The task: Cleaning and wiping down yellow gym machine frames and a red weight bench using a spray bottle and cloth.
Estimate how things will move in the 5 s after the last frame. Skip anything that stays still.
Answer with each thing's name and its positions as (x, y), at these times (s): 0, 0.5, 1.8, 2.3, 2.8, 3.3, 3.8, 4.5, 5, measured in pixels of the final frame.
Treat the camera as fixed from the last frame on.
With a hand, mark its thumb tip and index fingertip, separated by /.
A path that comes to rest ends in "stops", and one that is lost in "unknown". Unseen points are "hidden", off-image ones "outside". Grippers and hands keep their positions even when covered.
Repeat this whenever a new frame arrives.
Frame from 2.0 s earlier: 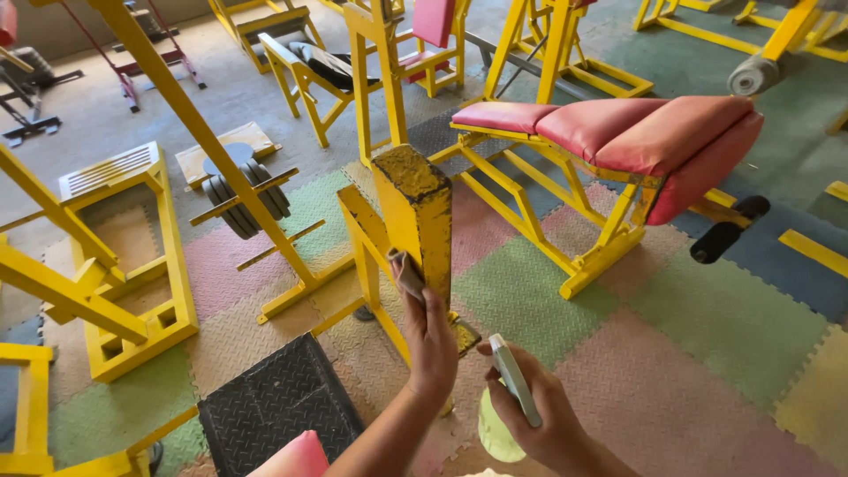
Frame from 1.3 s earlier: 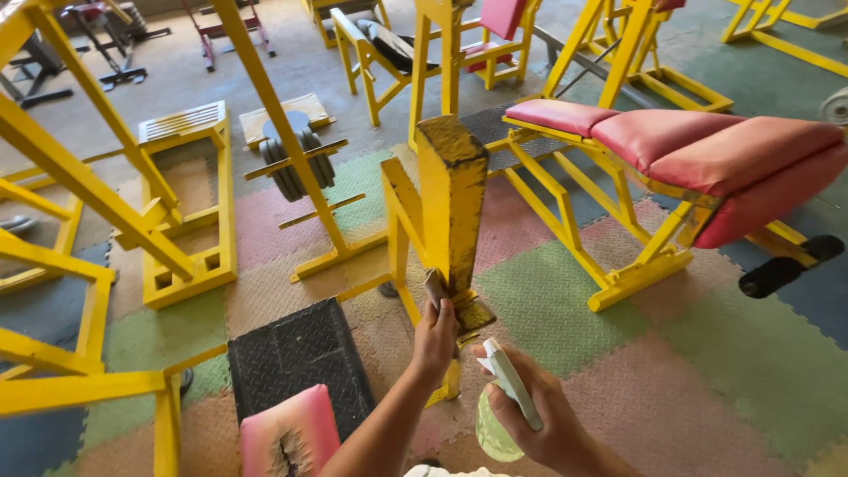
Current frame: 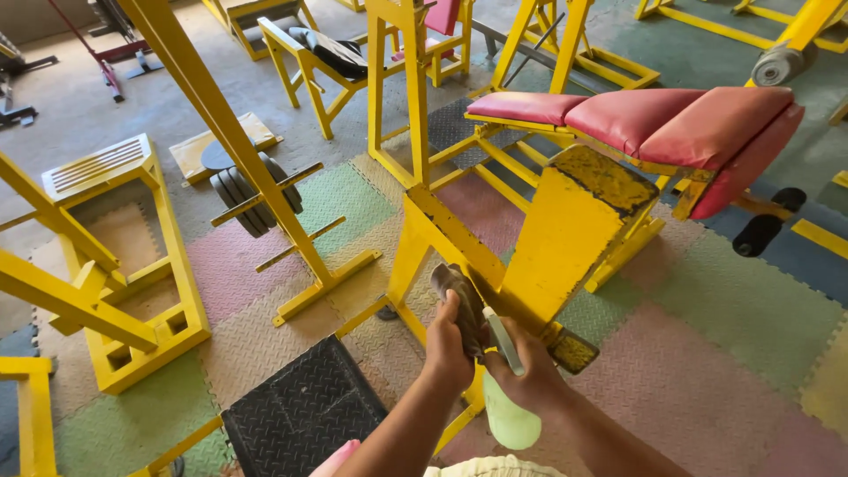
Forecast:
green spray bottle: (509, 387) (494, 364) (497, 355) (531, 376) (555, 381) (505, 362) (467, 340) (472, 341) (475, 332)
blue and grey cleaning cloth: (461, 305) (448, 256) (442, 231) (474, 267) (486, 282) (450, 257) (416, 221) (402, 237) (444, 232)
left hand: (449, 294)/(461, 289) (466, 273)/(447, 250) (473, 235)/(469, 221) (491, 269)/(494, 263) (493, 289)/(497, 277) (452, 261)/(459, 253) (419, 218)/(413, 207) (399, 232)/(416, 233) (465, 246)/(469, 233)
right hand: (490, 353)/(484, 329) (488, 339)/(491, 308) (489, 339)/(487, 309) (521, 360)/(509, 328) (542, 366)/(525, 335) (495, 350)/(484, 318) (459, 328)/(452, 301) (468, 330)/(465, 305) (470, 319)/(472, 289)

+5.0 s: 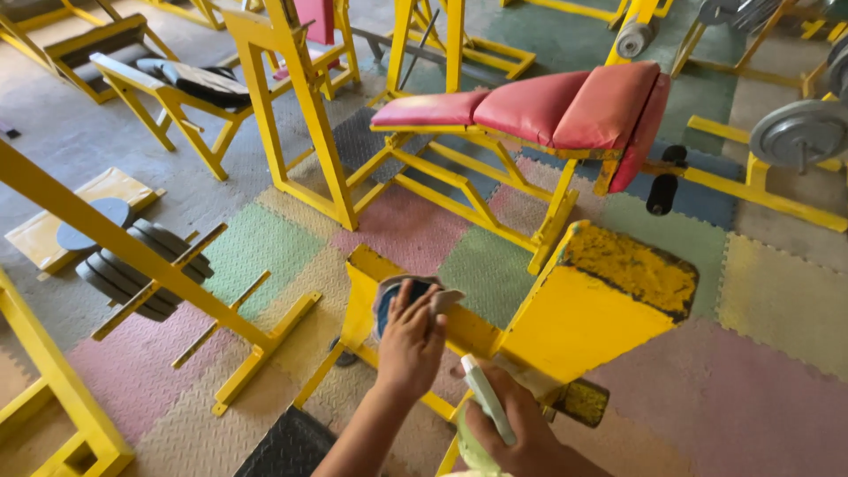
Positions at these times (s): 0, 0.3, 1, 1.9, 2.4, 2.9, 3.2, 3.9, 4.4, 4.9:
green spray bottle: (484, 423) (482, 428) (489, 439) (488, 424) (471, 414) (442, 381) (453, 379) (466, 410) (476, 418) (492, 427)
blue and grey cleaning cloth: (408, 302) (431, 321) (387, 276) (430, 306) (341, 306) (358, 299) (394, 261) (360, 259) (341, 282) (440, 320)
left hand: (439, 314)/(436, 293) (463, 344)/(464, 319) (406, 284)/(406, 266) (454, 314)/(448, 308) (313, 310)/(328, 291) (343, 301)/(356, 290) (406, 269)/(399, 247) (358, 267)/(361, 249) (336, 290)/(347, 275) (433, 338)/(424, 309)
right hand: (473, 407)/(463, 368) (473, 414)/(467, 372) (478, 421)/(468, 385) (473, 407)/(473, 360) (457, 389)/(444, 355) (425, 353)/(420, 324) (441, 356)/(439, 324) (455, 394)/(447, 360) (465, 408)/(453, 373) (484, 420)/(468, 380)

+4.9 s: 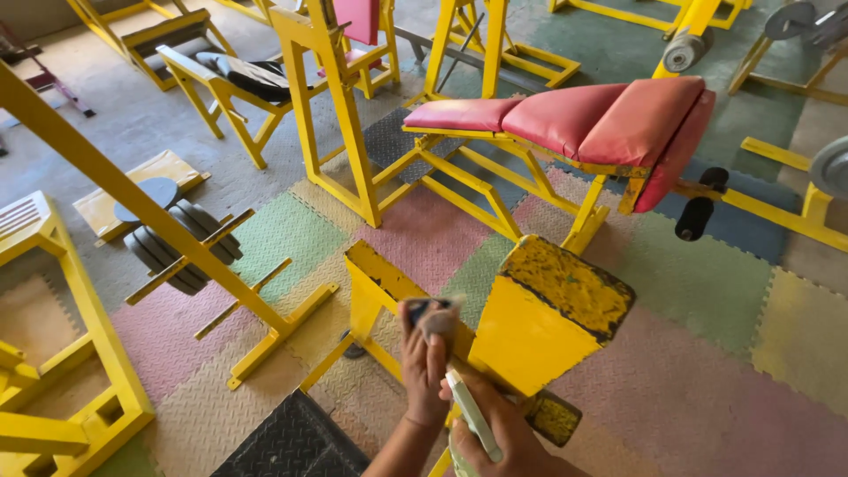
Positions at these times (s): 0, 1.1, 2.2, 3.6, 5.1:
green spray bottle: (469, 432) (458, 425) (512, 452) outside outside
blue and grey cleaning cloth: (432, 319) (393, 261) (421, 303) (471, 289) (516, 366)
left hand: (423, 336)/(418, 306) (391, 270)/(399, 263) (418, 299)/(429, 296) (500, 305)/(508, 277) (533, 382)/(527, 365)
right hand: (462, 424)/(452, 382) (450, 414)/(445, 375) (506, 439)/(493, 396) (554, 465)/(538, 422) outside/(551, 435)

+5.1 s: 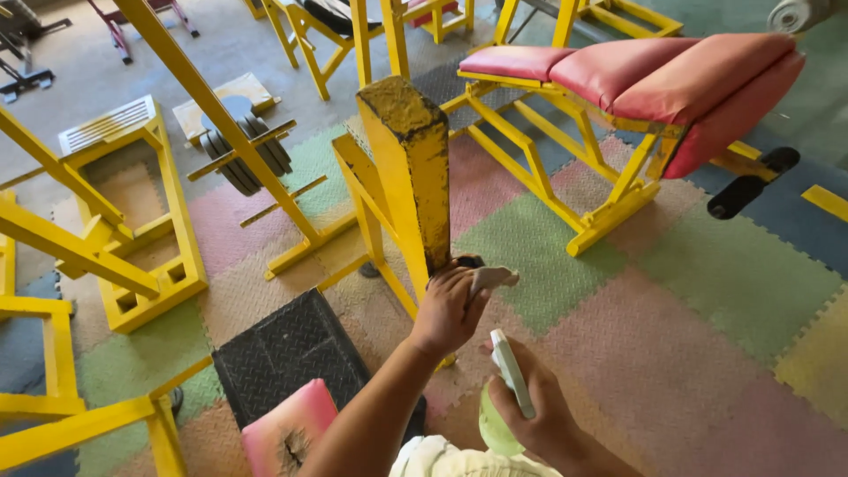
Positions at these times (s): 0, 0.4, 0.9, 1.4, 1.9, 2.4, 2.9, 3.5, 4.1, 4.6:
green spray bottle: (505, 399) (510, 399) (508, 398) (523, 395) (604, 417) (662, 418) (696, 357) (657, 304) (672, 282) (718, 250)
blue and grey cleaning cloth: (474, 276) (438, 307) (440, 315) (502, 316) (580, 336) (648, 324) (709, 283) (662, 249) (654, 227) (674, 206)
left hand: (487, 292)/(485, 277) (443, 338)/(448, 315) (455, 331)/(450, 321) (502, 322)/(504, 307) (569, 318)/(583, 316) (648, 329)/(650, 317) (707, 286)/(711, 276) (659, 252)/(663, 246) (654, 223)/(655, 219) (676, 202)/(672, 202)
right hand: (497, 382)/(494, 341) (498, 382)/(494, 344) (496, 381)/(494, 350) (512, 380)/(518, 343) (594, 396)/(614, 358) (654, 396)/(687, 364) (693, 336)/(718, 314) (653, 290)/(679, 269) (663, 269)/(685, 243) (704, 245)/(717, 210)

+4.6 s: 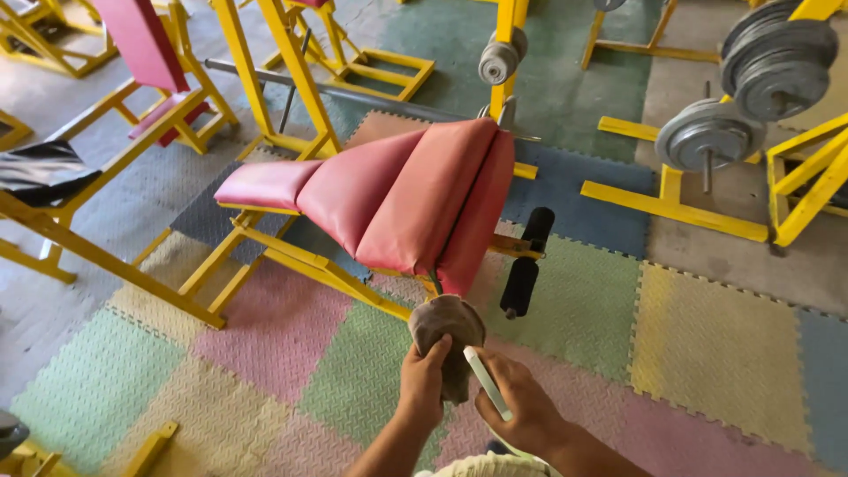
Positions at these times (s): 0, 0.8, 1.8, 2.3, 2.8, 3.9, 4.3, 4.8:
green spray bottle: (496, 403) (434, 344) (404, 312) (413, 299) (422, 288) (411, 294) (406, 299) (398, 301)
blue and grey cleaning cloth: (448, 338) (370, 275) (373, 265) (391, 240) (404, 196) (385, 273) (379, 241) (369, 242)
left hand: (446, 337)/(447, 330) (367, 272)/(372, 266) (386, 299)/(393, 269) (404, 264)/(413, 242) (423, 215)/(427, 193) (391, 315)/(401, 298) (389, 265)/(391, 234) (377, 260)/(377, 237)
right hand: (482, 398)/(478, 350) (420, 330)/(425, 298) (398, 303)/(406, 272) (407, 294)/(413, 267) (416, 280)/(425, 258) (405, 284)/(415, 257) (401, 290)/(410, 262) (391, 292)/(397, 262)

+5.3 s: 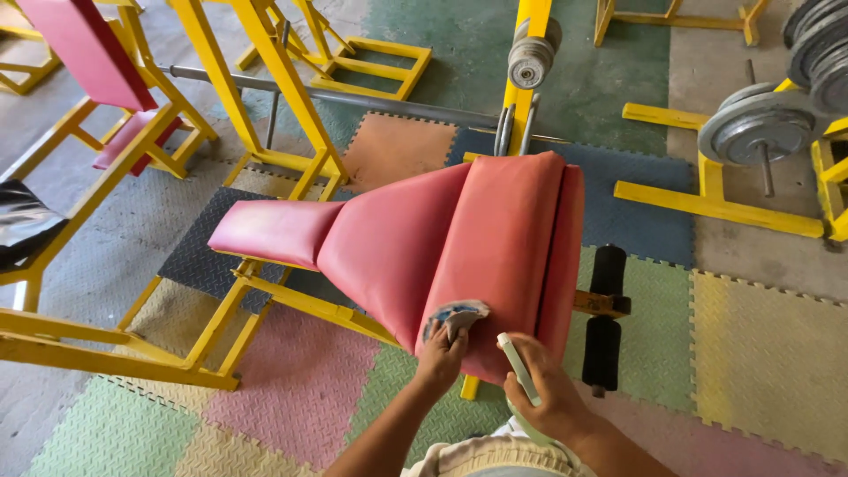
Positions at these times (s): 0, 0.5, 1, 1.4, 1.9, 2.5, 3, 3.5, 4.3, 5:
green spray bottle: (525, 388) (511, 384) (506, 353) (475, 330) (461, 320) (465, 332) (418, 344) (430, 349) (482, 332) (480, 330)
blue and grey cleaning cloth: (453, 322) (483, 329) (495, 295) (496, 285) (517, 298) (512, 246) (459, 322) (492, 223) (515, 285) (546, 249)
left hand: (464, 333)/(467, 317) (470, 336)/(466, 321) (528, 404)/(504, 331) (490, 369)/(473, 314) (483, 345)/(466, 312) (481, 337)/(455, 281) (430, 356)/(400, 302) (432, 365)/(415, 301) (497, 337)/(492, 283) (494, 336)/(477, 278)
right hand: (508, 377)/(505, 338) (496, 373)/(493, 331) (486, 349)/(506, 303) (503, 334)/(502, 288) (515, 346)/(513, 352) (489, 271)/(484, 249) (438, 364)/(428, 348) (459, 243)/(458, 221) (507, 318)/(502, 284) (532, 263)/(551, 235)

